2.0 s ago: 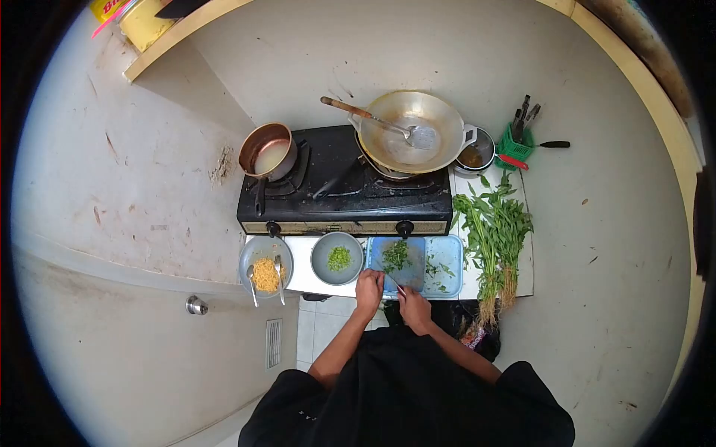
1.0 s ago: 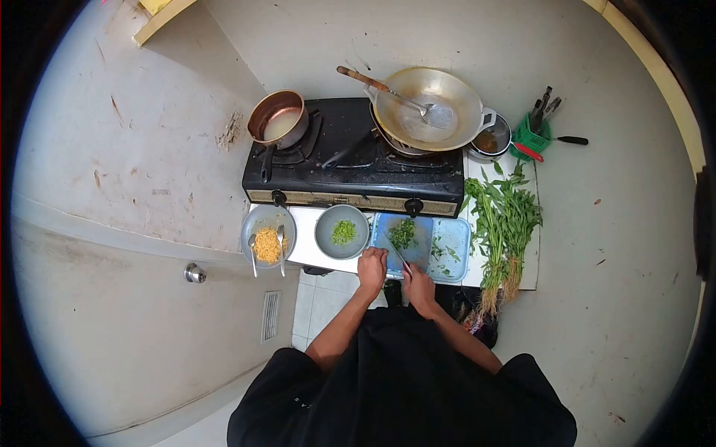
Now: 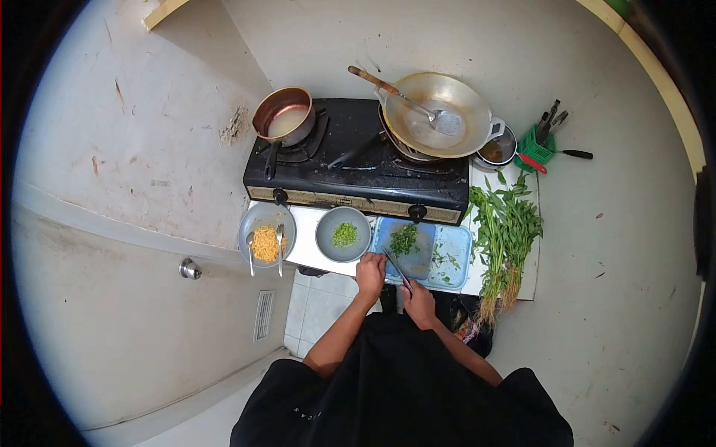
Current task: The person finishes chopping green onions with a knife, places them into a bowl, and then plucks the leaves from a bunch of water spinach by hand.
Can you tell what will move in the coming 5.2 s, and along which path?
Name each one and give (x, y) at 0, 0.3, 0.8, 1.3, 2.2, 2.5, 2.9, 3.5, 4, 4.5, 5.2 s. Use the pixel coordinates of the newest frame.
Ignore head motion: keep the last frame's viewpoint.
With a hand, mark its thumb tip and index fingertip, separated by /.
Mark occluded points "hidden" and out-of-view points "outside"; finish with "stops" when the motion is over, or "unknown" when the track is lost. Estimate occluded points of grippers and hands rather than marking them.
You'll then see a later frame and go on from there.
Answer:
red-handled kitchen knife: (399, 272) (398, 268) (407, 260) (428, 248) (428, 264) (435, 266) (428, 269) stops
chopped green onions: (403, 240) (403, 240) (403, 240) (407, 238) (409, 244) (411, 247) (413, 243) (408, 247) (408, 249) (408, 250) (389, 231)
left hand: (383, 257)/(384, 255) (384, 258)/(383, 257) (387, 260)/(389, 252) (410, 246)/(397, 224) (410, 249)/(411, 230) (414, 245)/(410, 227) (414, 240)/(413, 225) (405, 249)/(404, 233) (419, 247)/(418, 229) (402, 257)/(413, 246) (396, 219)/(397, 213)
right hand: (404, 285)/(409, 282) (403, 283)/(406, 280) (411, 280)/(414, 277) (434, 263)/(440, 256) (432, 273)/(435, 269) (436, 274)/(439, 269) (430, 280)/(434, 274) stops

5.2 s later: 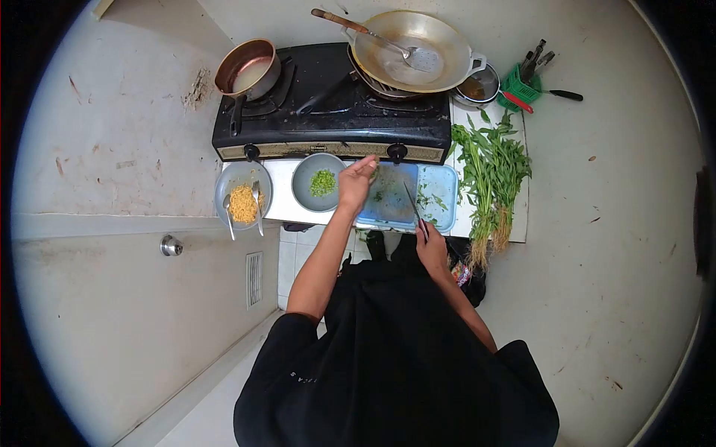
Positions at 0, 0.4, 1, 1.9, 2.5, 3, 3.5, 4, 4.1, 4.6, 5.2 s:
red-handled kitchen knife: (416, 212) (413, 210) (403, 207) (408, 210) (406, 214) (400, 213) (398, 212) (386, 192) (386, 189) (394, 187) (400, 190)
chopped green onions: (368, 173) (327, 180) stops
left hand: (374, 161)/(376, 154) (320, 171)/(321, 158) (326, 182)/(323, 181) (380, 199)/(383, 186) (372, 207)/(380, 195) (318, 180)/(317, 172) (317, 184)/(318, 177) (326, 175)/(324, 170) (328, 170)/(326, 175) (367, 180)/(365, 183) (401, 200)/(397, 201)
right hand: (419, 225)/(423, 221) (417, 224)/(421, 220) (406, 216)/(410, 212) (411, 224)/(415, 220) (410, 227)/(413, 222) (405, 228)/(408, 224) (403, 226)/(407, 221) (400, 209)/(403, 197) (400, 205)/(401, 193) (412, 199)/(419, 187) (479, 208)/(489, 209)

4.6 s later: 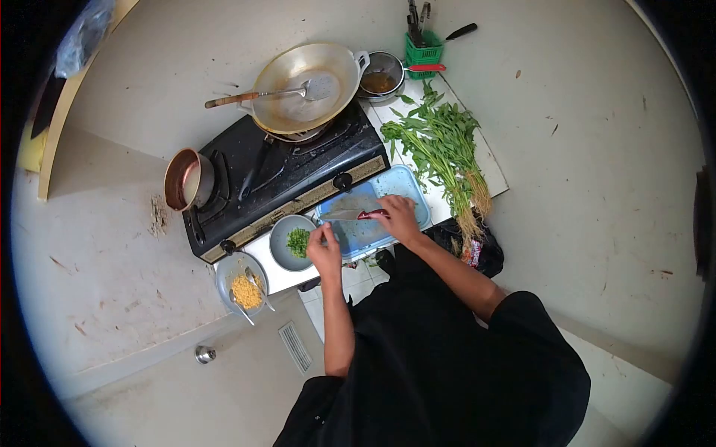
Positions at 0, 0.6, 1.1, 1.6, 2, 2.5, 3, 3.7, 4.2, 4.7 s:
large bunch of water spinach: (444, 165) (441, 169) (441, 164) (410, 157) (415, 164) (421, 164) (416, 163) (425, 165) stops
left hand: (326, 223)/(327, 225) (365, 222)/(364, 225) (395, 202)/(393, 202) (408, 164)/(397, 157) (414, 167)/(412, 166) (414, 163)/(415, 164) (411, 160)/(410, 162) (412, 146)/(414, 158) (400, 143)/(403, 156) (386, 141)/(391, 152)
right hand: (376, 215)/(376, 202) (445, 186)/(455, 180) (452, 164)/(436, 164) (424, 191)/(429, 164) (426, 198)/(434, 173) (440, 185)/(436, 178) (435, 189)/(431, 181) (447, 187)/(439, 182) stops

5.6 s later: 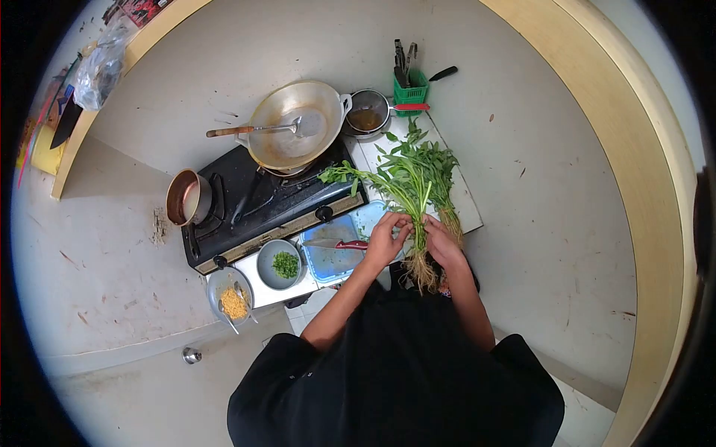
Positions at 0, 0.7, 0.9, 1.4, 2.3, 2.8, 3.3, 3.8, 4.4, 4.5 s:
left hand: (410, 225)/(407, 218) (420, 229)/(414, 226) (416, 230)/(412, 226) (414, 228)/(412, 220) (411, 239)/(410, 234) (413, 229)/(410, 226) (413, 235)/(411, 231) (415, 235)/(413, 234) (416, 250)/(412, 250) (414, 243)/(403, 244)

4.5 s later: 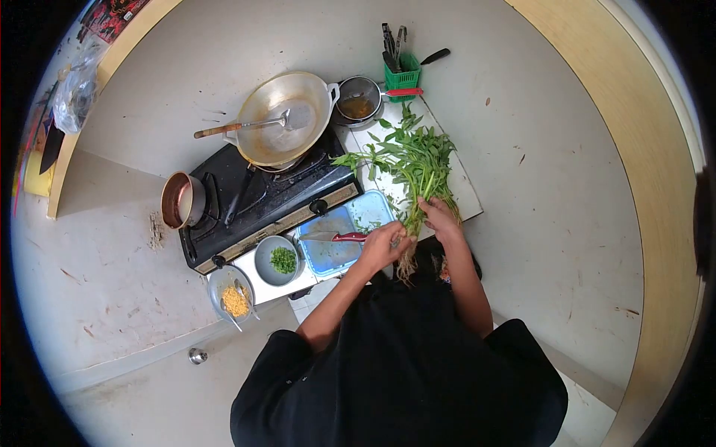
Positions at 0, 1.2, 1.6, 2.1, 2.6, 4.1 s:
large bunch of water spinach: (422, 188) (434, 182) (430, 182) (431, 182) (440, 188) (419, 169)
left hand: (410, 235)/(399, 237) (401, 209)/(399, 210) (401, 199)/(398, 198) (402, 203)/(396, 203) (401, 219)/(397, 231) (402, 186)/(397, 189)
right hand: (418, 195)/(419, 200) (435, 178)/(436, 178) (426, 182)/(431, 182) (420, 190)/(424, 189) (443, 187)/(442, 184) (408, 189)/(415, 177)

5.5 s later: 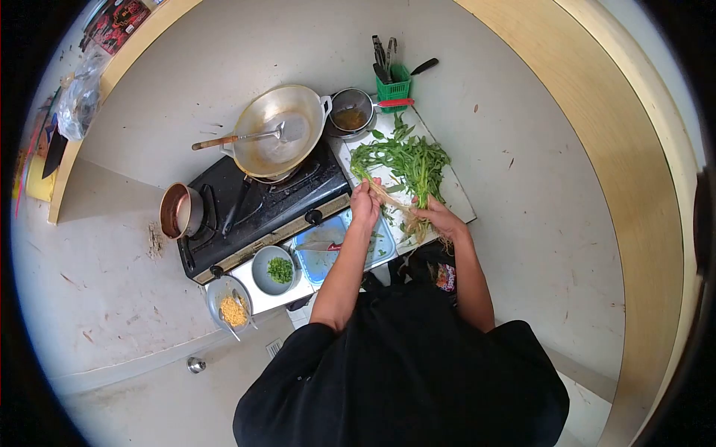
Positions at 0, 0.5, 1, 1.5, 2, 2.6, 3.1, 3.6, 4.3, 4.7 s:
large bunch of water spinach: (423, 182) (421, 171) (412, 171) stops
small bunch of water spinach stalks: (365, 171) (370, 173) (358, 186) (355, 192) (334, 200) (345, 230) (349, 236) (349, 227) (346, 239) (343, 243)
left hand: (364, 176)/(371, 176) (375, 188)/(374, 186) (352, 206)/(355, 204) (348, 209)/(347, 201) (326, 244)/(325, 238) (323, 260)/(321, 256) (315, 254)/(315, 248) (312, 245)/(308, 245) (320, 238)/(324, 238) (320, 239)/(327, 243)
right hand: (413, 207)/(411, 195) (411, 185)/(414, 177) (394, 190)/(399, 174) (361, 184)/(351, 183) (353, 174)/(353, 160) (352, 241)/(362, 228) (339, 245)/(340, 237) (340, 224)/(342, 228) (337, 235)/(340, 234) (331, 242)/(330, 231)

